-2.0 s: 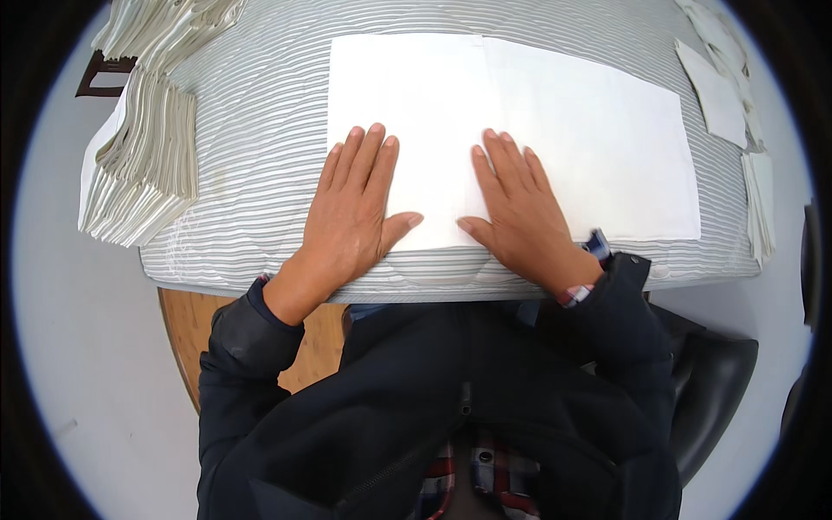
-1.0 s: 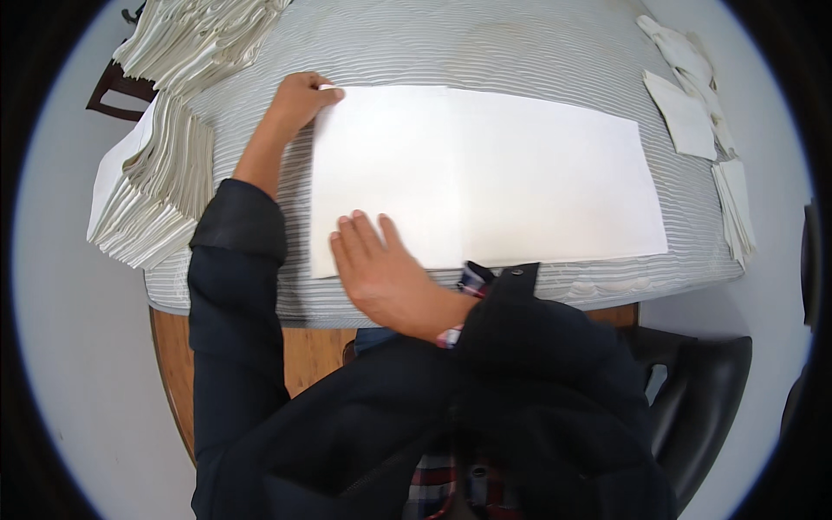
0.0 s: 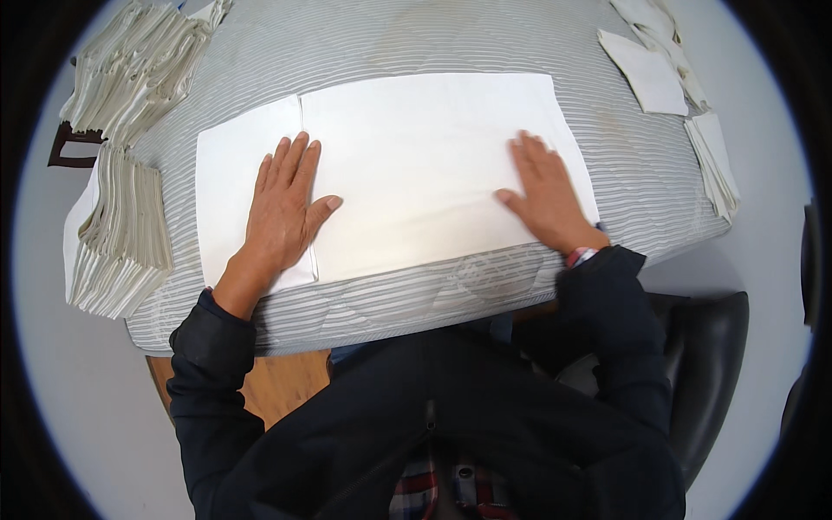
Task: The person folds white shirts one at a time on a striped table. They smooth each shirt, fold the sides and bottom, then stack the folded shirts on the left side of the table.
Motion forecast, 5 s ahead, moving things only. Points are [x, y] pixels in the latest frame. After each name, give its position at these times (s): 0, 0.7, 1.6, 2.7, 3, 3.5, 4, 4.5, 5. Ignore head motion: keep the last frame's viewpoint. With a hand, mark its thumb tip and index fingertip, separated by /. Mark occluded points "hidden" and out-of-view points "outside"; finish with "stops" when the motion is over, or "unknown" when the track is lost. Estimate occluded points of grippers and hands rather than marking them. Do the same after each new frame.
white cloth shirt: [390, 175] [399, 169] [336, 182] [346, 183] [340, 183] [331, 182] [333, 185] [330, 182] [338, 180]
left hand: [338, 198]/[312, 146] [506, 272]/[506, 204] [401, 128]/[433, 144] [353, 118]/[351, 120] [344, 121]/[332, 113] [340, 198]/[306, 153] [352, 226]/[313, 175] [336, 234]/[302, 180] [363, 276]/[379, 232]
right hand: [498, 192]/[514, 141] [564, 116]/[567, 124] [392, 99]/[405, 101] [450, 95]/[456, 106] [445, 102]/[454, 107] [438, 106]/[459, 99] [437, 106]/[458, 96] [432, 110]/[456, 92] [465, 249]/[480, 181]

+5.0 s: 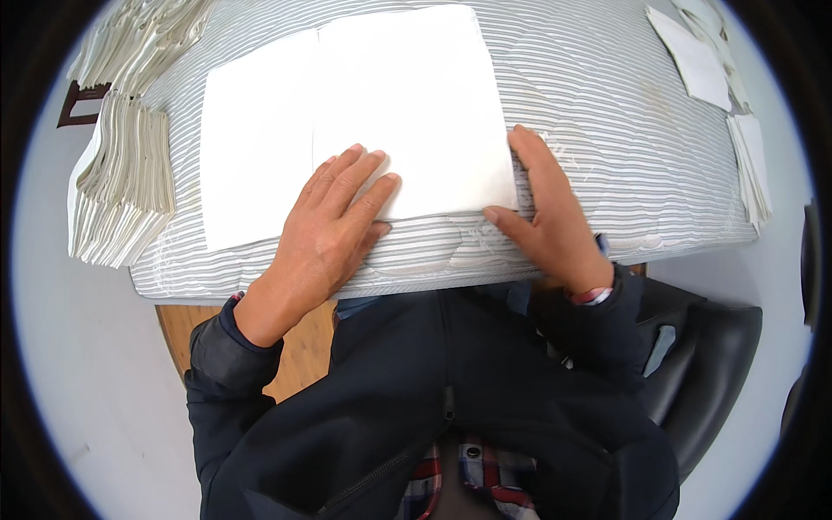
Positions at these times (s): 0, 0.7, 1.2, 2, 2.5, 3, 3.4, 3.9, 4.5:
left hand: [373, 226]/[395, 178] [346, 205]/[360, 193] [337, 213]/[350, 200] [328, 209]/[343, 193] [432, 41]/[419, 14] [457, 25]/[438, 23] [454, 21]/[443, 18] [457, 109]/[432, 54] [427, 78]/[361, 32]
right hand: [489, 206]/[511, 133] [509, 204]/[521, 151] [511, 207]/[487, 176] [511, 213]/[489, 180] [509, 218]/[490, 183] [503, 228]/[489, 191] [500, 232]/[487, 193] [489, 200]/[488, 118] [443, 67]/[459, 31]

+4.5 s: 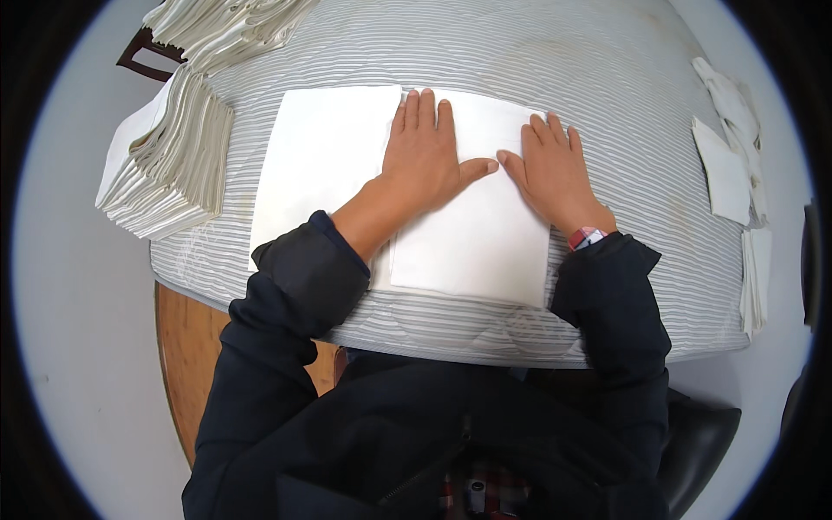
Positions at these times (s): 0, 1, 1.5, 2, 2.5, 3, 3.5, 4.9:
left hand: [489, 164]/[440, 100] [392, 290]/[398, 249] [401, 288]/[391, 271] [403, 284]/[395, 263] [399, 282]/[397, 267] [406, 291]/[395, 279] [407, 283]/[393, 282] [388, 268]/[378, 283]
right hand: [505, 156]/[526, 123] [420, 287]/[411, 263] [426, 287]/[420, 275] [424, 281]/[424, 276] [423, 281]/[425, 276] [431, 269]/[425, 255] [431, 266]/[423, 251] [418, 292]/[405, 263]

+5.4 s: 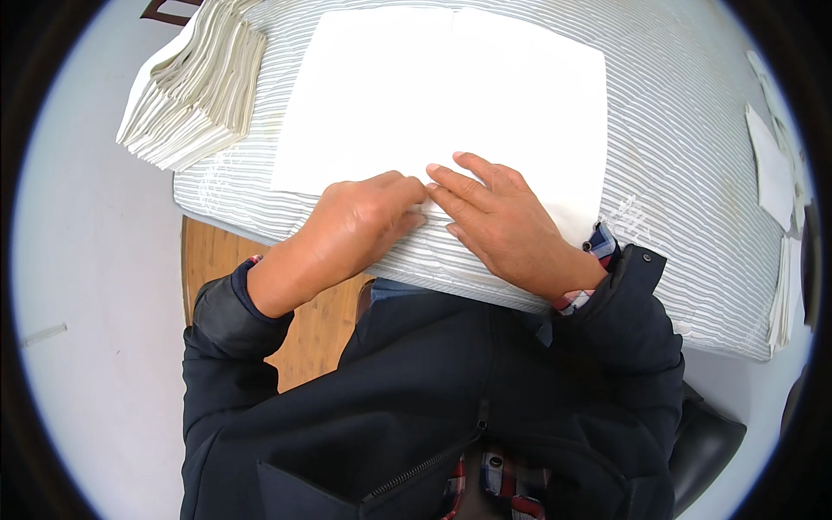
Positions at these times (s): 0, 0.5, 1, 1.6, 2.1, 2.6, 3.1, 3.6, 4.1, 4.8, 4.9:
white cloth shirt: [445, 113] [442, 113] [439, 114] [435, 115] [431, 114] [435, 111] [445, 112] [445, 112] [447, 109] [509, 120] [517, 130]
left hand: [414, 214]/[414, 203] [405, 216]/[421, 206] [409, 212]/[420, 205] [419, 209]/[421, 201] [411, 213]/[422, 202] [418, 217]/[420, 208] [502, 79]/[481, 32] [463, 184]/[465, 122] [310, 97]/[292, 88] [530, 71]/[512, 53] [580, 109]/[562, 89]
right hand: [455, 229]/[438, 191] [465, 222]/[445, 187] [472, 267]/[462, 220] [460, 223]/[450, 198] [457, 223]/[453, 205] [455, 231]/[452, 212] [449, 251]/[446, 215] [443, 276]/[433, 227] [441, 276]/[425, 230] [591, 115]/[563, 124] [590, 126]/[561, 146]

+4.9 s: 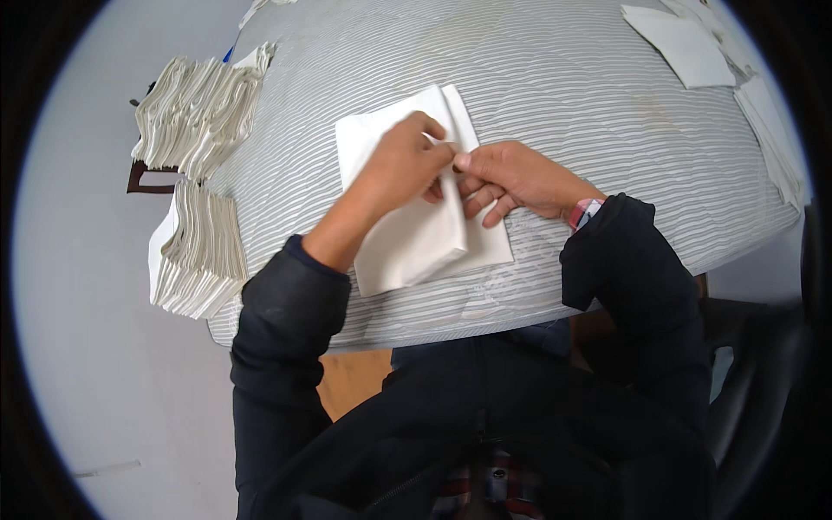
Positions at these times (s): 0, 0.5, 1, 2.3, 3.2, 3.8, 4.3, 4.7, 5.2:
white cloth shirt: [416, 195] [418, 192] [420, 198] [411, 165] stops
left hand: [448, 148]/[434, 139] [428, 109]/[448, 104] [441, 96]/[454, 96] [347, 235]/[351, 216] [374, 235]/[382, 212] [355, 247]/[357, 228] [372, 208]/[361, 174] [410, 219]/[372, 173] [391, 138]/[362, 103]
right hand: [457, 158]/[461, 183] [466, 193]/[465, 194] [474, 196]/[485, 203] [503, 201]/[485, 181] [486, 211]/[467, 194] [488, 214]/[472, 198] [442, 190]/[435, 164] [459, 198]/[459, 150] [428, 135]/[424, 94]

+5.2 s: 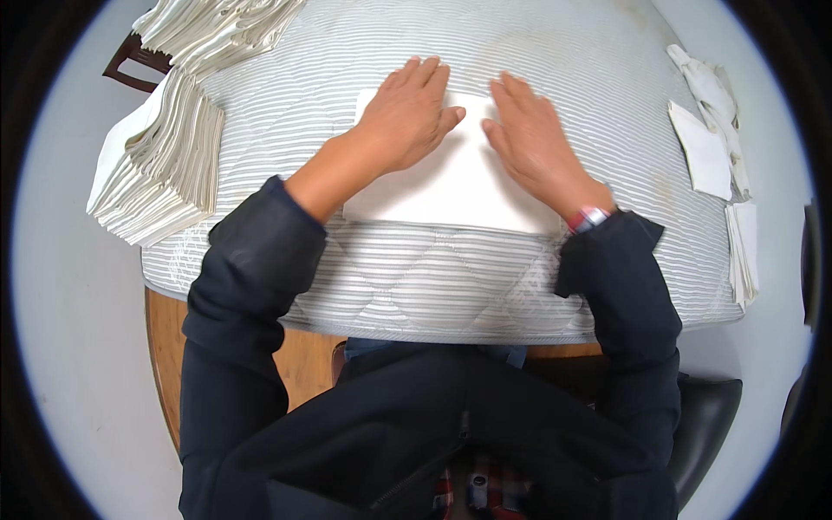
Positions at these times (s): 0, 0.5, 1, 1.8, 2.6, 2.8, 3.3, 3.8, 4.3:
white cloth shirt: [458, 159] [458, 159] [458, 159] [460, 157] [107, 79] [113, 156] [115, 133] stops
left hand: [454, 119]/[437, 70] [421, 140]/[390, 94] [406, 186]/[388, 128] [391, 153]/[374, 158] [83, 102]/[86, 102] [102, 152]/[100, 155] [102, 191]/[104, 188] [146, 255]/[140, 259] [149, 255]/[143, 259]
right hand: [491, 133]/[500, 94] [494, 153]/[520, 115] [471, 179]/[496, 129] [554, 161]/[554, 178] [178, 11]/[202, 12] [154, 112]/[166, 100] [192, 129]/[195, 123] [674, 164]/[680, 163] [656, 142]/[658, 145]

